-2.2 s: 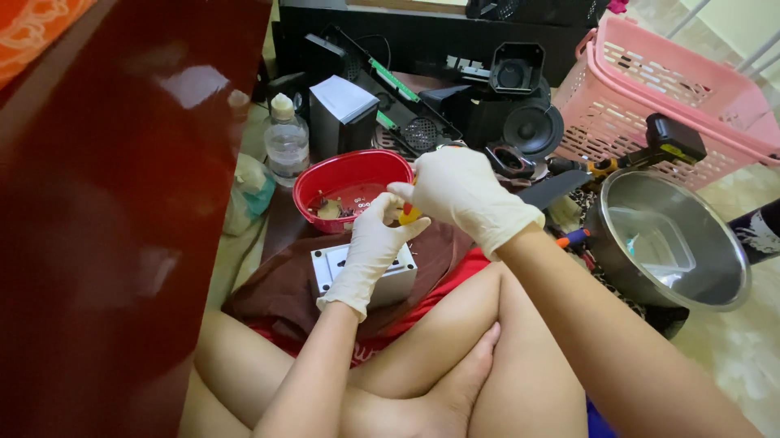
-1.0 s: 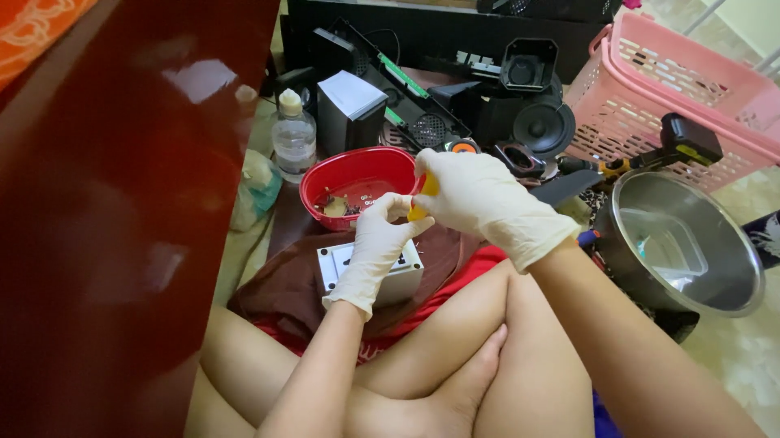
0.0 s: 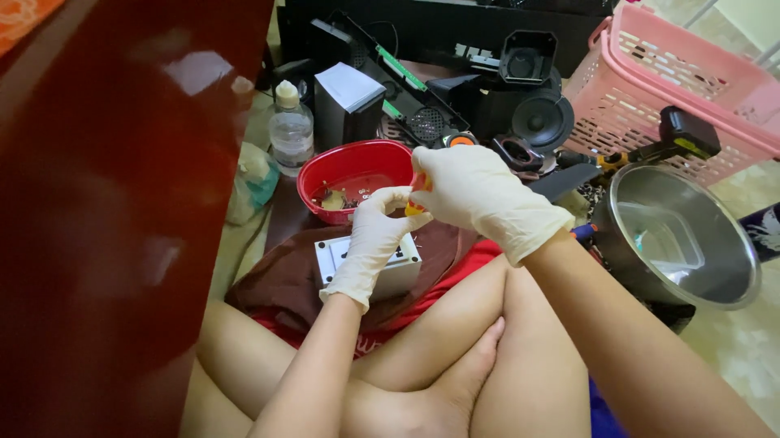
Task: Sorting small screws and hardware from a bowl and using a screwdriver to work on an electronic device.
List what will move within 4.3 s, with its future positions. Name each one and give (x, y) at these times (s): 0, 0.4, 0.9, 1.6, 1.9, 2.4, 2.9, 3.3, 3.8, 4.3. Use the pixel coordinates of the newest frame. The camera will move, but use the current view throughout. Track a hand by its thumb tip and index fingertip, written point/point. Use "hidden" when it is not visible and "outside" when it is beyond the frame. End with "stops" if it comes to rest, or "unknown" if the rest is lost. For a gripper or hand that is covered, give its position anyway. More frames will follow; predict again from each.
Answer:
right hand: (413, 197)/(423, 174) (404, 177)/(428, 170) (415, 200)/(417, 189) (411, 194)/(421, 177) (409, 195)/(420, 180) (410, 182)/(436, 178) (408, 188)/(421, 182) (423, 195)/(412, 178) (407, 185)/(427, 180) (416, 187)/(435, 182)

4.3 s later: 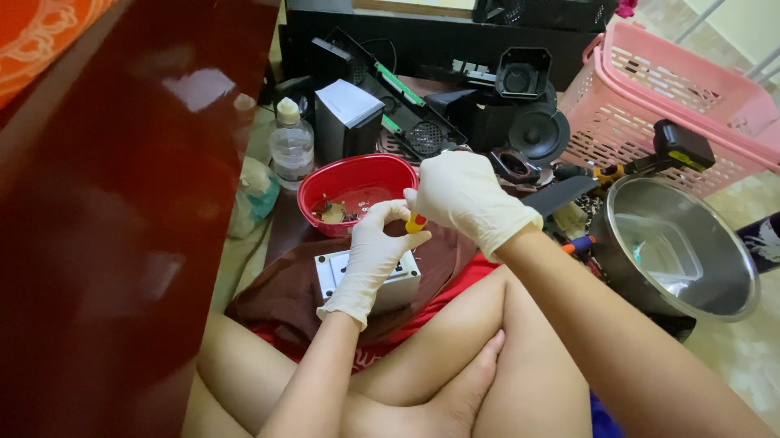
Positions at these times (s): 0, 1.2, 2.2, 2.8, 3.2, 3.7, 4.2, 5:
yellow and red screwdriver: (416, 223) (407, 219) (409, 221) (481, 179) (515, 233) stops
small silver speaker box: (372, 279) (372, 279) (372, 279) (372, 279) (401, 264) (416, 257) (406, 261) (390, 262)
left hand: (430, 238)/(412, 215) (424, 233)/(410, 207) (429, 239)/(405, 200) (433, 244)/(411, 201) (436, 291)/(414, 236) (436, 278)/(405, 238) (427, 278)/(403, 236) (445, 261)/(444, 259)
right hand: (413, 198)/(432, 193) (406, 216)/(409, 202) (409, 206)/(421, 200) (493, 147)/(524, 173) (528, 226)/(539, 245) (530, 234)/(535, 246) stops

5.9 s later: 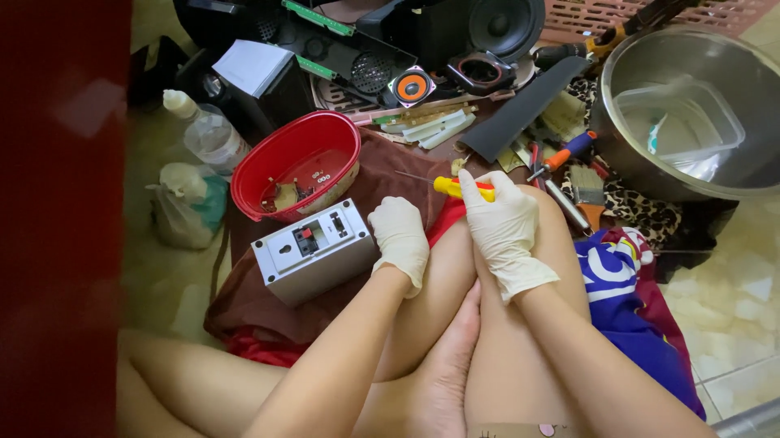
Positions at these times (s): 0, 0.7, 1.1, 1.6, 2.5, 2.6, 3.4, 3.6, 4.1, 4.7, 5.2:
yellow and red screwdriver: (448, 186) (448, 182) (447, 185) (446, 185) (449, 193) (450, 192) (400, 170) (396, 184) (388, 246) (385, 255) (396, 250)
left hand: (399, 207)/(404, 215) (418, 200)/(426, 209) (398, 207)/(406, 215) (393, 208)/(401, 219) (410, 217)/(408, 208) (415, 216)/(408, 201) (132, 274)/(174, 266) (153, 272)/(194, 279) (162, 273)/(205, 277) (204, 239)/(241, 244) (219, 214)/(238, 224)
right hand: (464, 171)/(477, 183) (461, 174)/(473, 184) (459, 174)/(471, 185) (460, 176)/(472, 187) (460, 181)/(472, 190) (462, 179)/(474, 189) (462, 157)/(426, 192) (443, 153)/(416, 176) (351, 193)/(364, 215) (330, 196)/(350, 212) (340, 195)/(364, 212)

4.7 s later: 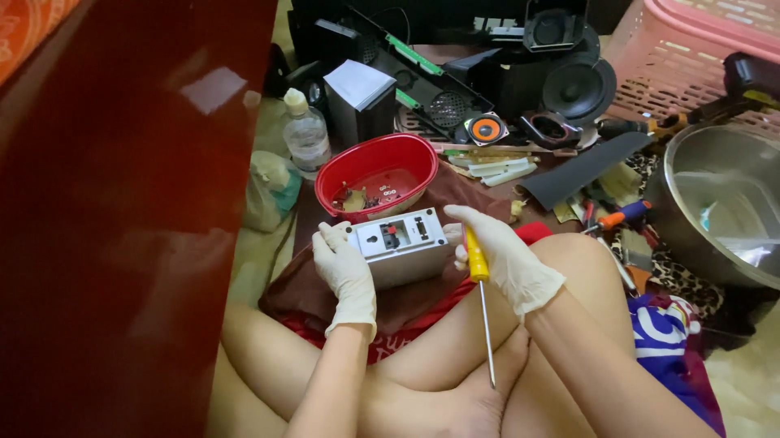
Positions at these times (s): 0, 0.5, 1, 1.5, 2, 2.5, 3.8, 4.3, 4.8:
yellow and red screwdriver: (479, 268) (485, 267) (494, 239) (530, 264) (495, 276) (504, 278) (517, 278) stops
small silver speaker box: (397, 247) (404, 250) (401, 246) (401, 279) stops
left hand: (325, 221)/(350, 233) (337, 203)/(344, 217) (336, 204)/(340, 218) (351, 234)/(380, 265) (370, 281)/(370, 325) (369, 284)/(350, 339) (371, 287)/(355, 352) (374, 289)/(353, 353) (352, 273)/(381, 340)
right hand: (445, 207)/(450, 226) (449, 209)/(457, 229) (500, 181)/(481, 206) (598, 202)/(528, 226) (543, 245)/(537, 251) (555, 247)/(547, 255) (573, 246)/(563, 257) (566, 248)/(559, 257) (571, 243)/(559, 257)

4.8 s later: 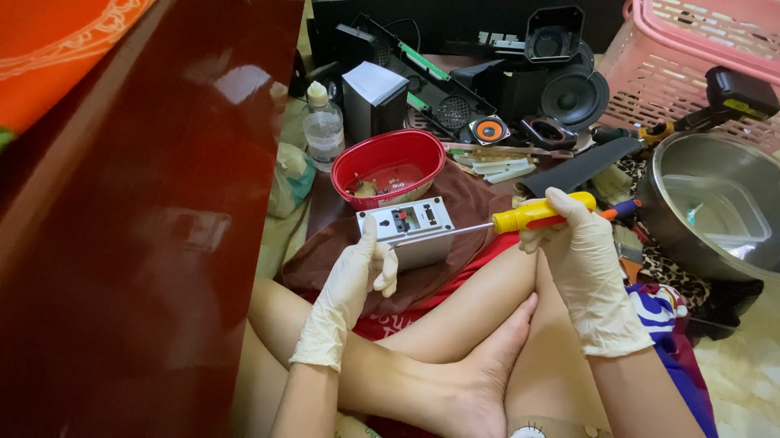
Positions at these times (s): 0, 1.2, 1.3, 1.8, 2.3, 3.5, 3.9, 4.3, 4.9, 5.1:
yellow and red screwdriver: (509, 220) (471, 163) (468, 162) (447, 170) (437, 171) (353, 167) (343, 176) (348, 189) (346, 191) (354, 190)
small metal screw: (381, 243) (373, 193) (370, 191) (364, 205) (358, 207) hidden hidden hidden hidden hidden
left hand: (368, 215)/(391, 274) (368, 217)/(348, 213) (369, 218)/(351, 213) (369, 217)/(352, 213) (369, 215)/(353, 212) (363, 216)/(347, 210) stops
right hand: (555, 186)/(546, 201) (505, 133)/(507, 145) (500, 133)/(504, 141) (471, 134)/(479, 144) (456, 138)/(467, 148) (343, 173)/(356, 149) (342, 182)/(336, 162) (332, 180)/(356, 161) (337, 186)/(339, 165) (330, 171)/(352, 157)

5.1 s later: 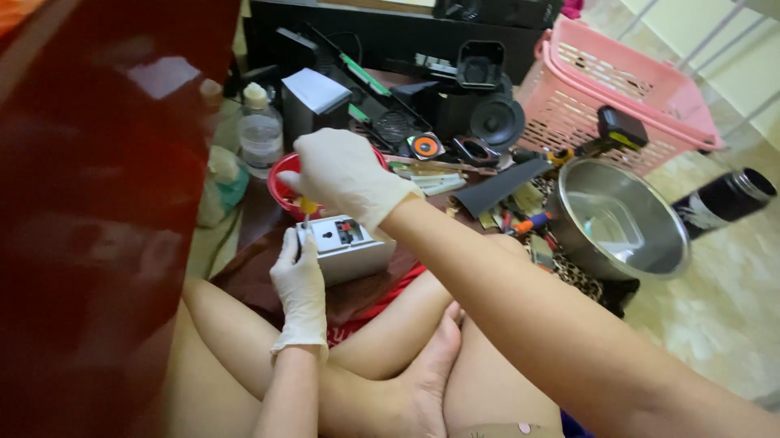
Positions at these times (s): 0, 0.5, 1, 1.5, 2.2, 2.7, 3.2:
yellow and red screwdriver: (308, 203) (308, 210) (298, 213) (302, 214) (302, 215) (302, 214) (300, 221)
right hand: (284, 183)/(307, 170) (291, 189)/(307, 177) (289, 189)/(291, 185) (299, 200)/(298, 182) (301, 202)/(285, 183) (293, 207)/(289, 192) (292, 185)/(299, 181)

